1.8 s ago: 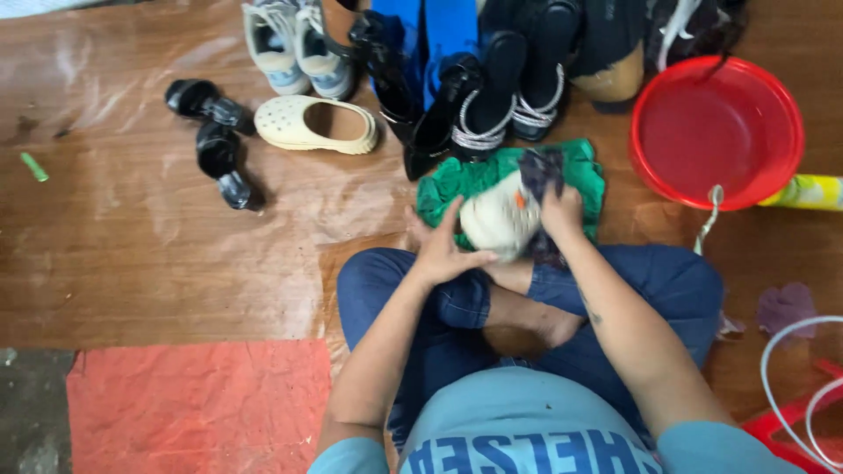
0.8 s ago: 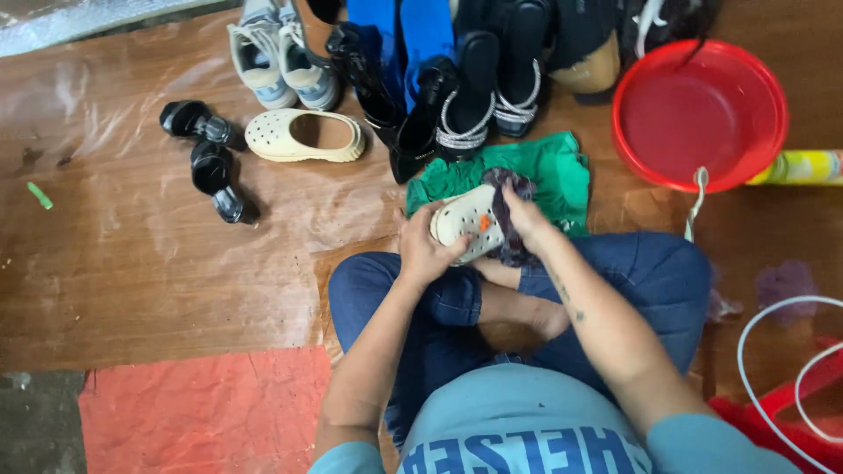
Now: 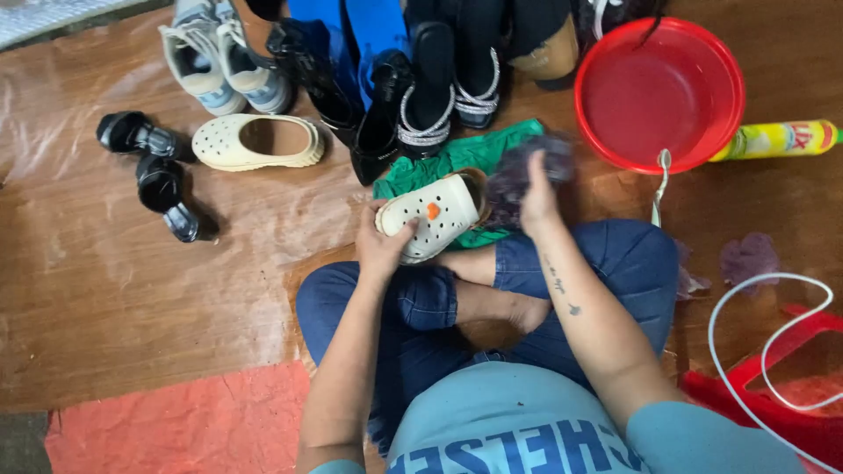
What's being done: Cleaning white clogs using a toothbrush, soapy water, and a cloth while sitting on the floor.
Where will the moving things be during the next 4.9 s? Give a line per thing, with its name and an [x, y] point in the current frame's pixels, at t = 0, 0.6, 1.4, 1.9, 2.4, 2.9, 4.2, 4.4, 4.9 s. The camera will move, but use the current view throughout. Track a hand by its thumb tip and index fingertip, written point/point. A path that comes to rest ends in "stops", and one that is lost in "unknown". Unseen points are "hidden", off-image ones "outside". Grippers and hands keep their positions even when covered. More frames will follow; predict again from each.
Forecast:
white clog with orange charm: [435, 215] [435, 218] [421, 216] [442, 219] [441, 214] [220, 224] [244, 339] stops
plain white clog: [258, 141] [258, 141] [258, 141] [258, 141] [258, 141] [258, 141] [264, 124] [257, 134] [326, 180]
dark purple patterned cloth: [529, 178] [474, 175] [483, 199] [493, 202] [500, 200] [508, 166] [471, 200] stops
left hand: [421, 221]/[390, 204] [425, 228]/[391, 203] [410, 217]/[379, 202] [426, 227]/[396, 201] [424, 223]/[395, 199] [181, 267]/[151, 278] [279, 129]/[238, 134] [261, 154]/[225, 148] [312, 177]/[289, 166]
right hand: [542, 144]/[522, 151] [488, 184]/[489, 183] [465, 209]/[471, 205] [457, 249]/[480, 212] [476, 198]/[482, 202] [505, 134]/[521, 145] [477, 260]/[460, 229] [474, 263]/[459, 232] [471, 257]/[470, 229]

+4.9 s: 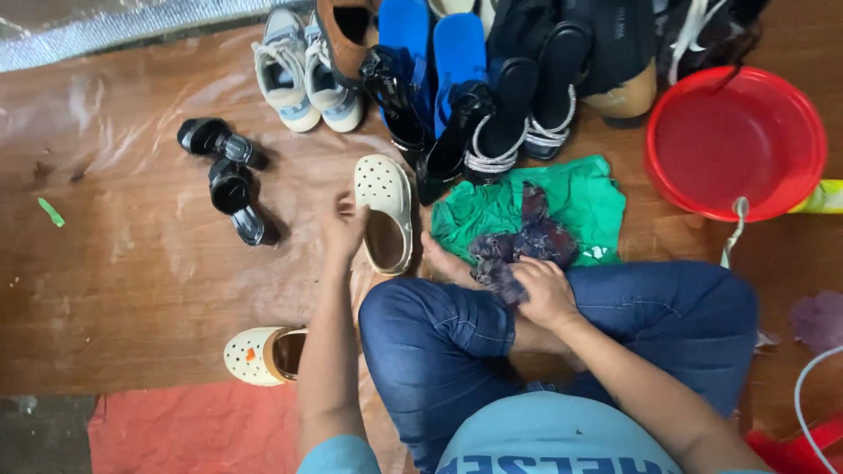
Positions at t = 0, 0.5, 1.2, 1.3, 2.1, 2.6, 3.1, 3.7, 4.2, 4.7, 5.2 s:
plain white clog: [383, 212] [373, 206] [394, 216] [394, 213] [470, 253] [504, 227] [515, 224] [513, 231] [514, 232] [494, 226] [487, 224]
dark purple patterned cloth: [524, 246] [837, 269] [766, 389] [757, 404] stops
white toothbrush: [735, 232] [735, 232] [735, 232] [735, 232] [735, 232] [735, 232] [732, 237] [744, 180] [695, 183] [690, 174] [532, 233]
left hand: [367, 205]/[346, 193] [430, 213]/[411, 231] [376, 198]/[381, 210] [371, 194]/[380, 215] [429, 221]/[438, 208] [501, 259]/[475, 201] [505, 257]/[462, 204] [505, 265]/[464, 214] [509, 269]/[466, 214] [486, 263]/[444, 211] [473, 257]/[434, 218]
right hand: [513, 301]/[515, 273] outside [707, 281]/[720, 257] [655, 271]/[662, 251] [536, 308]/[585, 209] [518, 263]/[530, 216] [706, 227]/[744, 219] [722, 211]/[733, 203] [700, 206]/[702, 196] [680, 212]/[681, 202] [533, 267]/[544, 235]

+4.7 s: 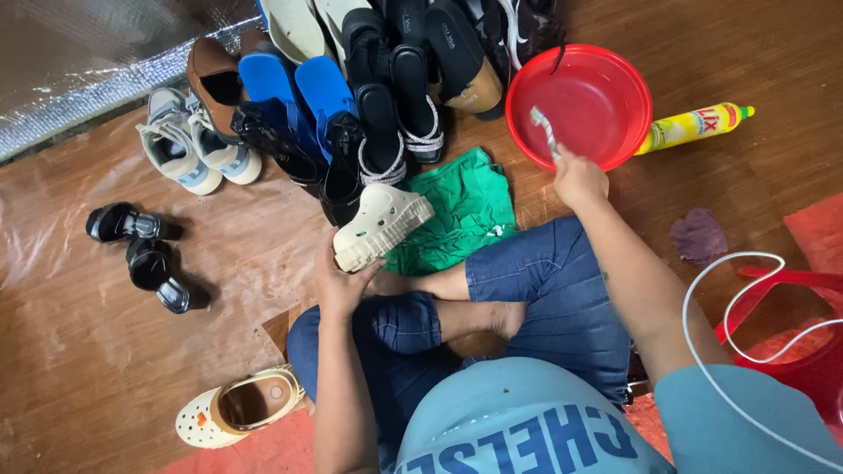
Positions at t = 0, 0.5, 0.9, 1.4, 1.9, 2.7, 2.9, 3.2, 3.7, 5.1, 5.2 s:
white toothbrush: [547, 134] [421, 223] [392, 236] [421, 218] [378, 242] [371, 244] [410, 231] [413, 222] [373, 245] [401, 242] [404, 224]
left hand: [391, 262]/[339, 226] [382, 260]/[338, 235] [375, 264]/[339, 235] [375, 263]/[337, 236] [374, 258]/[333, 237] [377, 261]/[338, 231] [378, 266]/[341, 229] [379, 267]/[340, 232] [376, 254]/[333, 237] stops
right hand: [553, 169]/[555, 160] [438, 253]/[441, 222] [420, 261]/[404, 241] [430, 254]/[425, 226] [414, 269]/[401, 254] [421, 261]/[407, 234] [431, 237]/[434, 249] [442, 248]/[429, 233] [408, 283]/[406, 243] [439, 260]/[423, 243] [439, 255]/[422, 236]

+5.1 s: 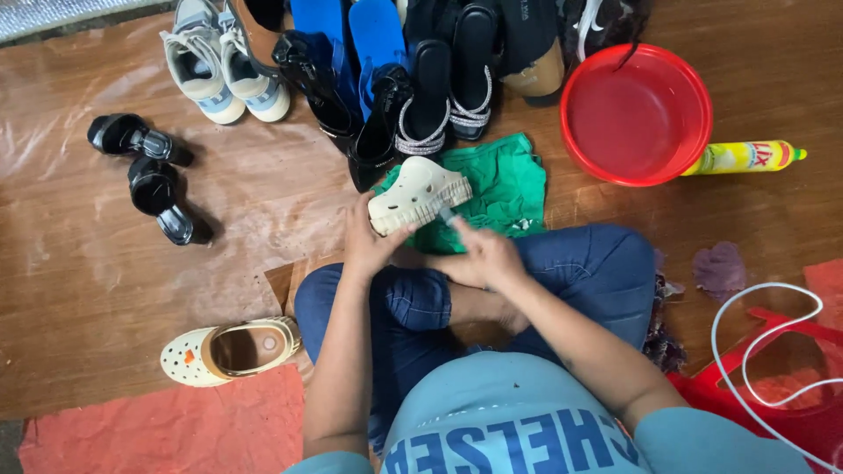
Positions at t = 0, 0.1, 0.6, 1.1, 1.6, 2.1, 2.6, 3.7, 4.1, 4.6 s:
white toothbrush: [448, 215] [455, 197] [431, 219] [467, 203] [465, 207] [598, 141] [594, 147] [462, 188] [470, 184] [437, 208]
left hand: [416, 225]/[374, 190] [415, 222]/[373, 191] [411, 222]/[369, 201] [416, 239]/[379, 185] [409, 217]/[360, 190] [385, 203]/[348, 195] [373, 195]/[345, 197] [413, 215]/[366, 185] [422, 233]/[376, 184] [418, 245]/[390, 185]
right hand: [469, 242]/[455, 221] [470, 237]/[456, 214] [457, 252]/[448, 221] [478, 237]/[468, 222] [481, 227]/[471, 215] [604, 165]/[607, 157] [602, 166]/[606, 161] [475, 224]/[468, 200] [486, 224]/[474, 202] [474, 239]/[458, 219]

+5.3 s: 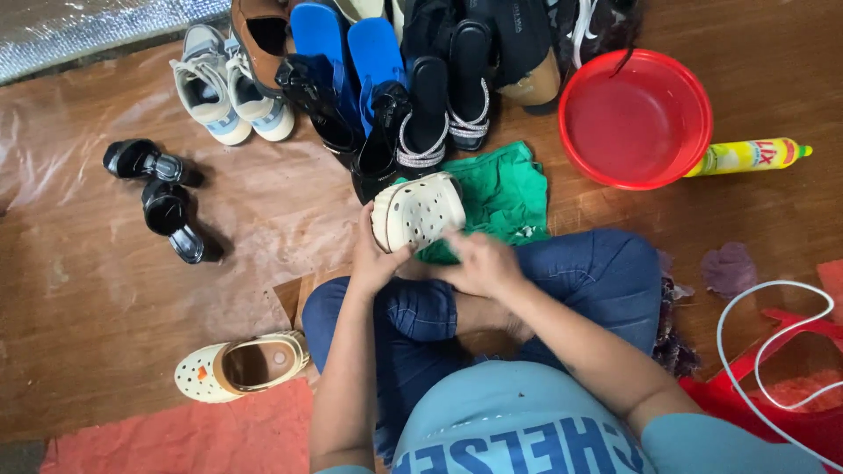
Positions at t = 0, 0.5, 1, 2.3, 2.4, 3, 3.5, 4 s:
plain white clog: [418, 213] [419, 208] [419, 206] [421, 208] [421, 206] [436, 215] [434, 213] [430, 204]
white toothbrush: [441, 226] [414, 232] [457, 209] [440, 222] [432, 224] [450, 220] [459, 218] [437, 224]
left hand: [421, 240]/[374, 196] [429, 236]/[380, 189] [432, 243]/[373, 188] [415, 222]/[370, 197] [416, 222]/[369, 197] [439, 254]/[399, 198] [437, 248]/[391, 198] [435, 231]/[382, 197]
right hand: [458, 245]/[449, 236] [446, 256]/[436, 239] [453, 252]/[455, 213] [471, 253]/[455, 227] [469, 250]/[455, 226] [481, 244]/[462, 221] [464, 257]/[459, 221] [475, 253]/[464, 235]

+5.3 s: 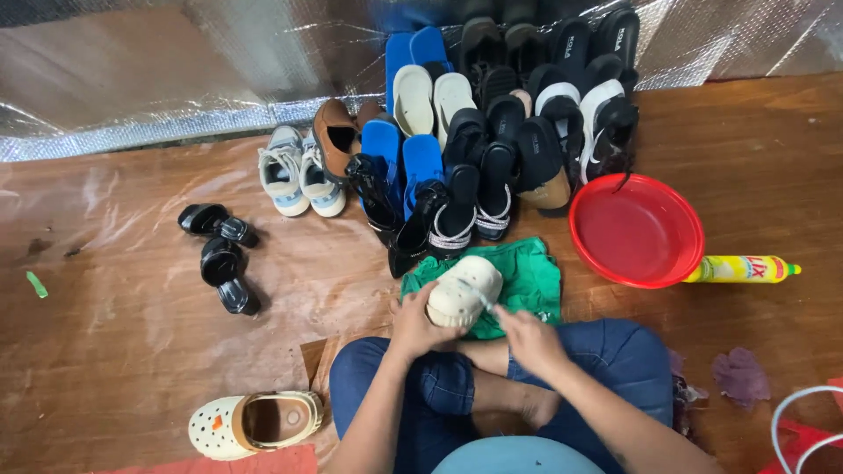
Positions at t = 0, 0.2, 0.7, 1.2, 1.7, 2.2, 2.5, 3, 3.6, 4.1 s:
plain white clog: [464, 292] [451, 280] [446, 283] [446, 283] [453, 287] [451, 297] [448, 287] [443, 281] [441, 285] [450, 288]
white toothbrush: [481, 299] [478, 298] [479, 290] [480, 291] [462, 304] [473, 310] [477, 302] [466, 291] [461, 295] [490, 271]
left hand: [464, 334]/[436, 281] [455, 307]/[419, 279] [448, 301]/[413, 281] [448, 305]/[412, 281] [451, 318]/[419, 280] [450, 332]/[420, 283] [446, 309]/[414, 282] [437, 296]/[407, 285] [434, 299]/[404, 285] [444, 313]/[412, 283]
right hand: [506, 323]/[495, 307] [501, 329]/[491, 312] [496, 325]/[488, 314] [493, 315]/[485, 302] [489, 328]/[481, 313] [488, 326]/[478, 307] [472, 335]/[479, 325] [474, 325]/[473, 307] [477, 319]/[471, 309] [503, 302]/[496, 300]

